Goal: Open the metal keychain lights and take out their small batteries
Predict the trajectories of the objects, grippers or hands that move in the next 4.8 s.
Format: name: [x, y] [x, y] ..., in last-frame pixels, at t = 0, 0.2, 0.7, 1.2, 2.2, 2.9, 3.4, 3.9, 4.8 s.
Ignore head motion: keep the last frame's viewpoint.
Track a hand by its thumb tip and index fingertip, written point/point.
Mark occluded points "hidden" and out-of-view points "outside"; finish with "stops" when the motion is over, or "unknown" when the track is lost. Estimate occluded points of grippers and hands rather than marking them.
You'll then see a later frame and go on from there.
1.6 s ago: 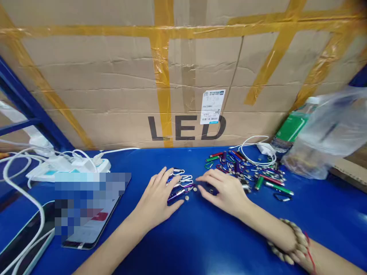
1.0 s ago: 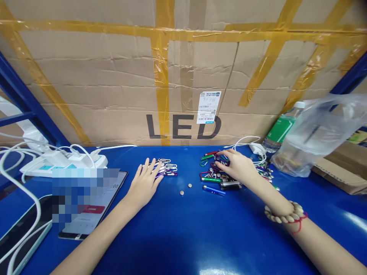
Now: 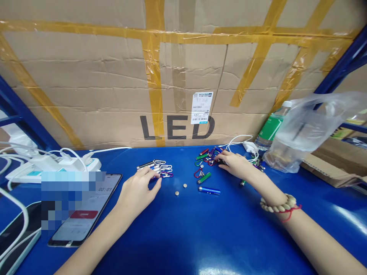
purple keychain light: [157, 177] [154, 177] [157, 177] [160, 185] [159, 199] [174, 198] [182, 193] [185, 197] [184, 193]
pile of colorful keychain lights: [229, 163] [234, 165] [238, 166] stops
left hand: [158, 177]/[158, 178] [157, 174]/[158, 174] [159, 175]/[159, 175] [161, 185]/[160, 184] [149, 213]/[148, 200] [172, 203]/[168, 200] [176, 194]/[173, 195] [175, 197]/[176, 199] [157, 175]/[168, 174]
right hand: [219, 163]/[214, 159] [195, 199]/[184, 171] [207, 164]/[202, 156] [200, 169]/[192, 160] [182, 197]/[170, 179] [192, 176]/[192, 163] [179, 196]/[179, 198] [179, 198]/[172, 195] [179, 196]/[174, 195]

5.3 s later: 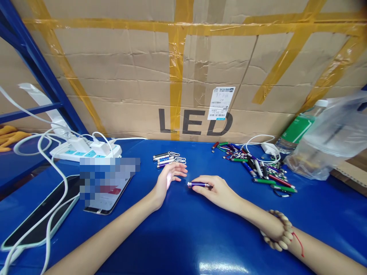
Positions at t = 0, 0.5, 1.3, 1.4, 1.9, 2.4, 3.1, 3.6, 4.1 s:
purple keychain light: [198, 185] [199, 187] [198, 186] [198, 185] [198, 186] [200, 188] [198, 185] [197, 177] [205, 161]
left hand: [177, 163]/[187, 167] [176, 163]/[187, 168] [176, 163]/[186, 168] [176, 163]/[186, 168] [177, 163]/[186, 168] [177, 164]/[187, 169] [178, 164]/[187, 169] [177, 166]/[182, 169] [171, 169]/[168, 164]
right hand: [193, 186]/[188, 186] [192, 188]/[188, 188] [192, 189]/[187, 187] [192, 188]/[187, 186] [192, 188]/[187, 186] [191, 191]/[189, 190] [193, 187]/[188, 186] [199, 178]/[190, 171] [213, 166]/[207, 165]

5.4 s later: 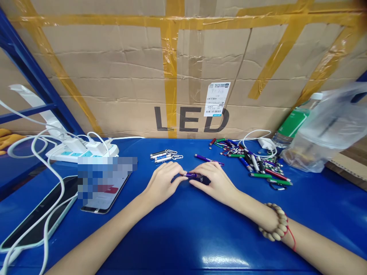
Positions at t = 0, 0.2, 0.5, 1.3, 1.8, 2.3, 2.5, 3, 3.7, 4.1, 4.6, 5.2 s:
purple keychain light: [193, 176] [194, 177] [188, 168] [191, 175] [190, 180] [197, 177] [196, 178] [195, 180] stops
left hand: [186, 176]/[185, 177] [188, 178]/[187, 180] [183, 170]/[180, 170] [190, 176]/[186, 176] [187, 184]/[187, 187] [178, 166]/[181, 165] [175, 163]/[178, 164] [172, 161]/[178, 165] stops
right hand: [192, 181]/[191, 175] [192, 180]/[191, 176] [196, 172]/[196, 169] [195, 174]/[185, 178] [191, 180]/[189, 188] [192, 179]/[185, 172] [191, 182]/[184, 176] [191, 182]/[185, 181] [190, 183]/[185, 181] [191, 181]/[185, 182] [191, 180]/[185, 181] [190, 184]/[184, 182]

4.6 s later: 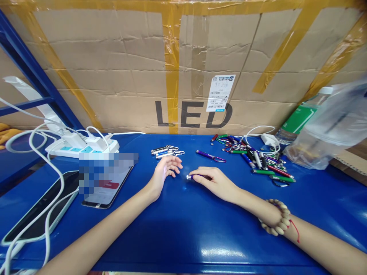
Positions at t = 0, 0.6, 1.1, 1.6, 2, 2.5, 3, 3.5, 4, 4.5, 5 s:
purple keychain light: [197, 177] [196, 178] [197, 178] [197, 179] [196, 180] [196, 180] [198, 179] [198, 179] [196, 182] [196, 178] [200, 156]
left hand: [173, 156]/[181, 161] [173, 157]/[181, 162] [172, 157]/[180, 162] [173, 156]/[180, 161] [172, 157]/[180, 162] [173, 156]/[180, 162] [173, 156]/[180, 162] [173, 156]/[180, 162] [174, 157]/[180, 162] [176, 159]/[181, 164] [166, 161]/[164, 155]
right hand: [193, 176]/[187, 177] [191, 180]/[185, 178] [191, 180]/[186, 179] [191, 182]/[185, 178] [191, 182]/[185, 180] [191, 183]/[185, 179] [190, 183]/[187, 182] [191, 180]/[187, 182] [191, 186]/[184, 181] [193, 180]/[186, 177] [211, 161]/[203, 164]

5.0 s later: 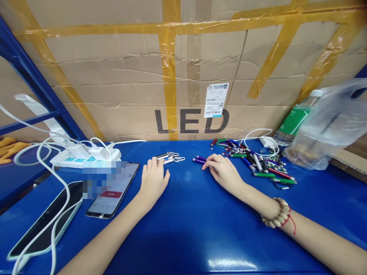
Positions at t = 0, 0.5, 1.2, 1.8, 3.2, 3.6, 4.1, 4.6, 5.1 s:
silver keychain light: [167, 162] [187, 176] [189, 183] [184, 173] [173, 166] [173, 162] [176, 165] stops
left hand: [167, 168]/[165, 162] [184, 178]/[183, 178] [188, 184]/[186, 181] [185, 174]/[184, 173] [170, 160]/[175, 168] [166, 158]/[174, 163] [178, 164]/[184, 166] [173, 160]/[178, 162] [169, 156]/[172, 158]
right hand: [211, 166]/[203, 169] [201, 173]/[194, 167] [191, 185]/[188, 182] [191, 178]/[188, 173] [179, 170]/[176, 167] [183, 162]/[181, 162] [182, 165]/[183, 175] [179, 168]/[183, 176] [178, 171]/[174, 167]

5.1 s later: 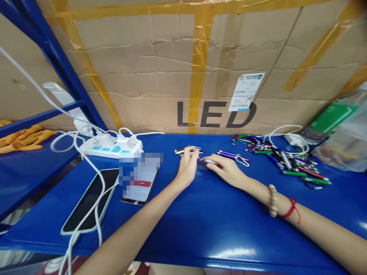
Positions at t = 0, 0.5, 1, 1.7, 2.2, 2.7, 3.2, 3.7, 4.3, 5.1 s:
silver keychain light: [206, 160] [210, 168] stops
left hand: [197, 149]/[198, 151] [194, 148]/[199, 149] [199, 152]/[205, 155] [200, 147]/[208, 157] [201, 148]/[211, 161] [204, 150]/[212, 164] stops
right hand: [207, 164]/[200, 160] [207, 172]/[200, 168] [206, 172]/[201, 168] [205, 171]/[199, 165] [205, 173]/[200, 167] stops

